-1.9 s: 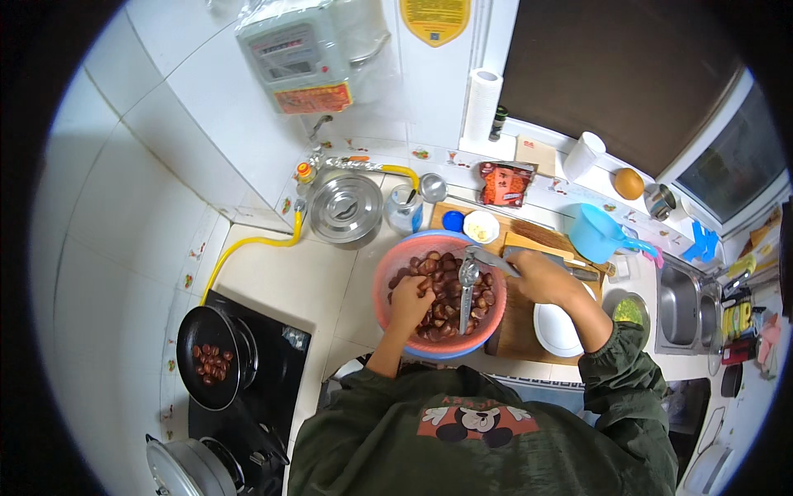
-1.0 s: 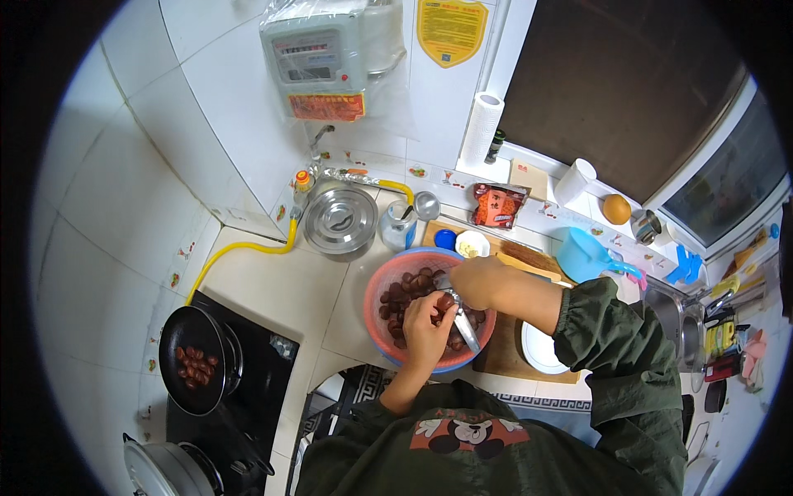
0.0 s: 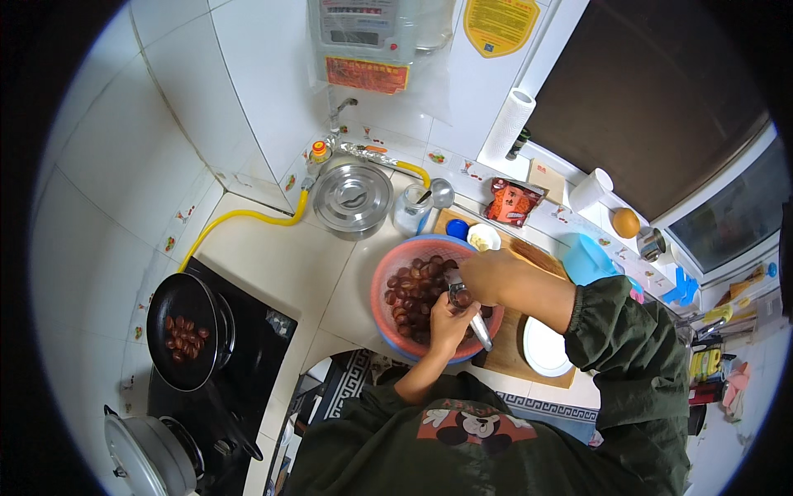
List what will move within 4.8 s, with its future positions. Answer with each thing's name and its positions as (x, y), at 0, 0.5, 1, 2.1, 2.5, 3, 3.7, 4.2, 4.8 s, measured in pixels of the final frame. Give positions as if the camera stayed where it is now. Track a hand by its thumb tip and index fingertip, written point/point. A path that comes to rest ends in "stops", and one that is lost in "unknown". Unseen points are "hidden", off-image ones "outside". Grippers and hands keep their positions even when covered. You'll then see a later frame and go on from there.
metal chestnut cutter: (457, 289) (455, 287) (443, 284) (439, 285) (440, 286) (448, 288) (463, 266) (461, 254) (471, 271)
brown chestnut: (461, 299) (458, 296) hidden hidden hidden hidden (277, 289) (237, 309) (204, 326)
left hand: (475, 305)/(466, 298) (467, 301)/(466, 295) (451, 287)/(453, 284) (447, 297)/(446, 287) (436, 305)/(438, 295) (461, 309)/(446, 292) (293, 299)/(279, 281) (203, 321)/(188, 317) (400, 287)/(399, 274)
right hand: (480, 294)/(480, 288) (480, 291)/(478, 285) (464, 313)/(471, 279) (447, 320)/(465, 321) (477, 301)/(482, 297) (472, 310)/(477, 310) (499, 280)/(504, 282) (501, 266)/(506, 270) (507, 282)/(511, 276)

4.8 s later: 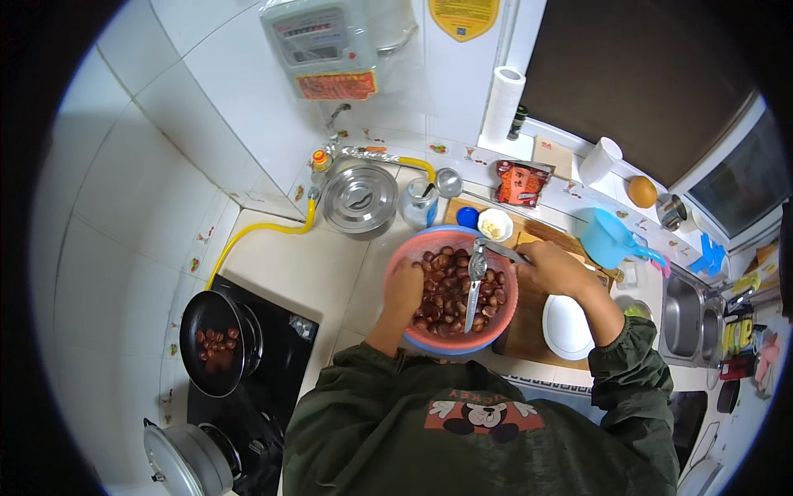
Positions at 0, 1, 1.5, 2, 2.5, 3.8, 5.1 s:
metal chestnut cutter: (478, 260) (463, 280) (468, 284) (469, 290) (466, 283) (457, 276) (459, 268)
brown chestnut: hidden (459, 294) (468, 294) (468, 299) hidden hidden (381, 286)
left hand: (418, 280)/(416, 267) (470, 296)/(460, 281) (485, 302)/(458, 279) (486, 302)/(479, 293) (458, 290)/(469, 285) (461, 297)/(463, 282) (389, 293)/(382, 278)
right hand: (515, 269)/(520, 262) (487, 286)/(488, 280) (489, 287)/(488, 280) (489, 291)/(489, 284) (486, 310)/(489, 292) (474, 298)/(485, 290) (496, 279)/(501, 280)

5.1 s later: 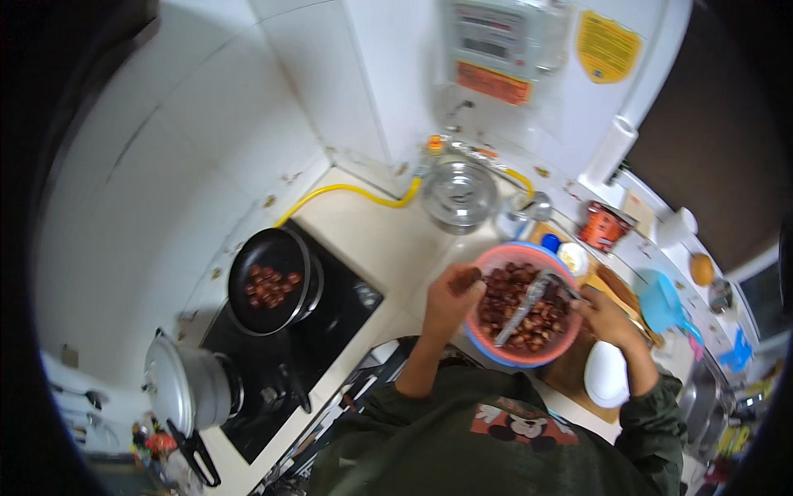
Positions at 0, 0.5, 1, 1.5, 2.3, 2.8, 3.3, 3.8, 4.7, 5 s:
metal chestnut cutter: (541, 284) (549, 273) (571, 279) (564, 283) (542, 297) (532, 297) (534, 304) (538, 306) (536, 313) (534, 313)
left hand: (474, 287)/(472, 270) (284, 269)/(275, 267) (373, 237)/(365, 228) (514, 283)/(514, 274) (539, 312)/(532, 299) (535, 312)/(522, 296) (541, 320)/(538, 312) (541, 317)/(541, 312) stops
right hand: (572, 304)/(573, 307) (584, 292)/(584, 292) (601, 301)/(600, 302) (593, 306)/(594, 297) (554, 310)/(565, 305) (549, 311)/(560, 304) (550, 321)/(556, 313) (554, 318)/(559, 314) (528, 344)/(537, 359) (525, 346)/(535, 359)

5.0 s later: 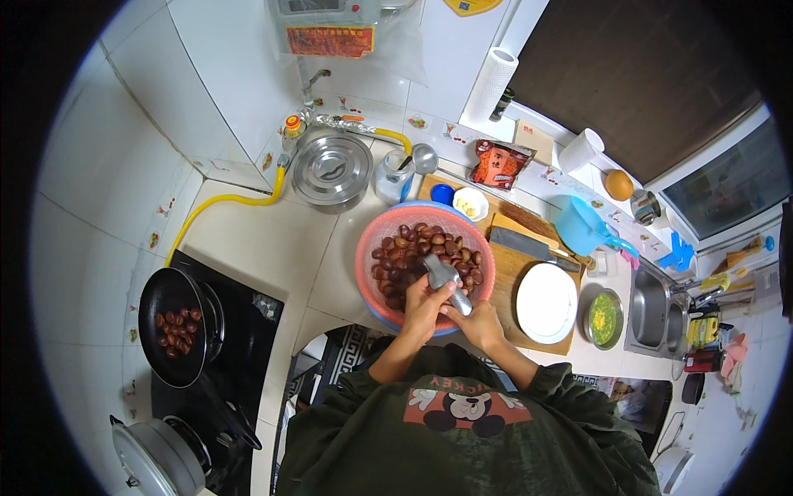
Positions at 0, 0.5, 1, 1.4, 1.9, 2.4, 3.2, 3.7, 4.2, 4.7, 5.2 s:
metal chestnut cutter: (442, 274) (438, 272) (435, 273) (439, 269) (439, 274) (442, 271) (441, 273) (443, 263) (460, 251) stops
left hand: (452, 283)/(453, 275) (450, 284)/(450, 275) (447, 283)/(447, 276) (447, 286)/(449, 270) (445, 290)/(438, 267) (457, 289)/(437, 280) (377, 300)/(368, 269) (197, 334)/(187, 333) (203, 298)/(190, 292) (404, 260)/(407, 249) (408, 255)/(405, 235)
right hand: (443, 311)/(459, 318) (441, 304)/(459, 304) (436, 305)/(454, 306) (443, 306)/(461, 302) (480, 281)/(490, 287) (471, 292)/(478, 294) (482, 280)/(490, 276) (485, 270)/(487, 267) (501, 260)/(503, 256) (505, 268)/(509, 254) (497, 264)/(503, 259)

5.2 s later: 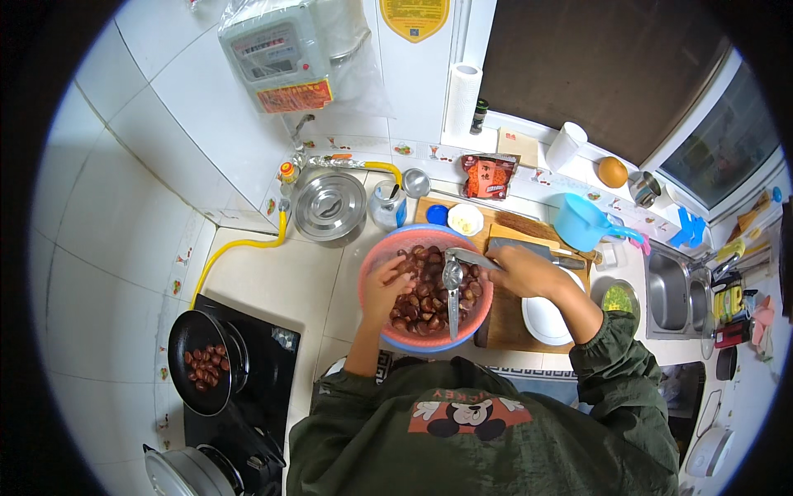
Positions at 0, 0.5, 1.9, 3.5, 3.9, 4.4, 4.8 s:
metal chestnut cutter: (454, 269) (438, 272) (439, 281) (431, 279) (435, 276) (438, 288) (438, 288)
brown chestnut: (405, 267) (423, 290) (434, 295) hidden hidden hidden (424, 304)
left hand: (408, 278)/(403, 260) (430, 295)/(420, 279) (469, 301)/(463, 282) (434, 289)/(439, 284) (445, 302)/(425, 281) (453, 307)/(434, 295) (450, 308)/(433, 298)
right hand: (486, 275)/(493, 269) (467, 276)/(475, 270) (458, 290)/(458, 281) (445, 303)/(461, 290) (464, 292)/(474, 295) (463, 306)/(469, 305) (465, 301)/(472, 303)

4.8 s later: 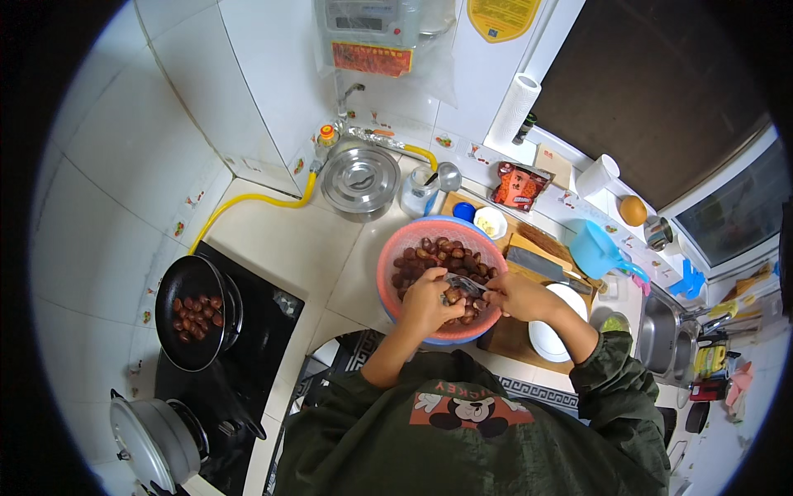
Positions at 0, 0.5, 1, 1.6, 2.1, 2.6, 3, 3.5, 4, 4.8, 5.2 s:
metal chestnut cutter: (462, 283) (471, 267) (473, 251) (475, 260) (479, 255) (477, 265) (482, 291) (470, 284) (470, 274) (456, 276) (453, 278)
brown chestnut: (452, 295) (233, 281) (222, 285) (211, 289) stops
brown chestnut: hidden hidden hidden hidden (423, 244) (453, 272) (476, 289) (475, 288) (470, 287) hidden hidden
left hand: (468, 305)/(452, 292) (247, 280)/(234, 274) (208, 286)/(193, 288) (422, 261)/(425, 254) (426, 249)/(426, 238) (461, 286)/(455, 263) (484, 300)/(477, 278) (487, 299)/(476, 282) (484, 298)/(482, 281) (472, 287)/(467, 277) (468, 289)/(466, 280)
right hand: (487, 301)/(490, 304) (510, 278)/(512, 275) (515, 264)/(517, 260) (512, 273)/(515, 269) (511, 268)/(517, 264) (502, 271)/(510, 265) (492, 285)/(495, 276) (485, 283)/(489, 273) (489, 290)/(493, 281) (462, 308)/(475, 306) (459, 309)/(472, 309)

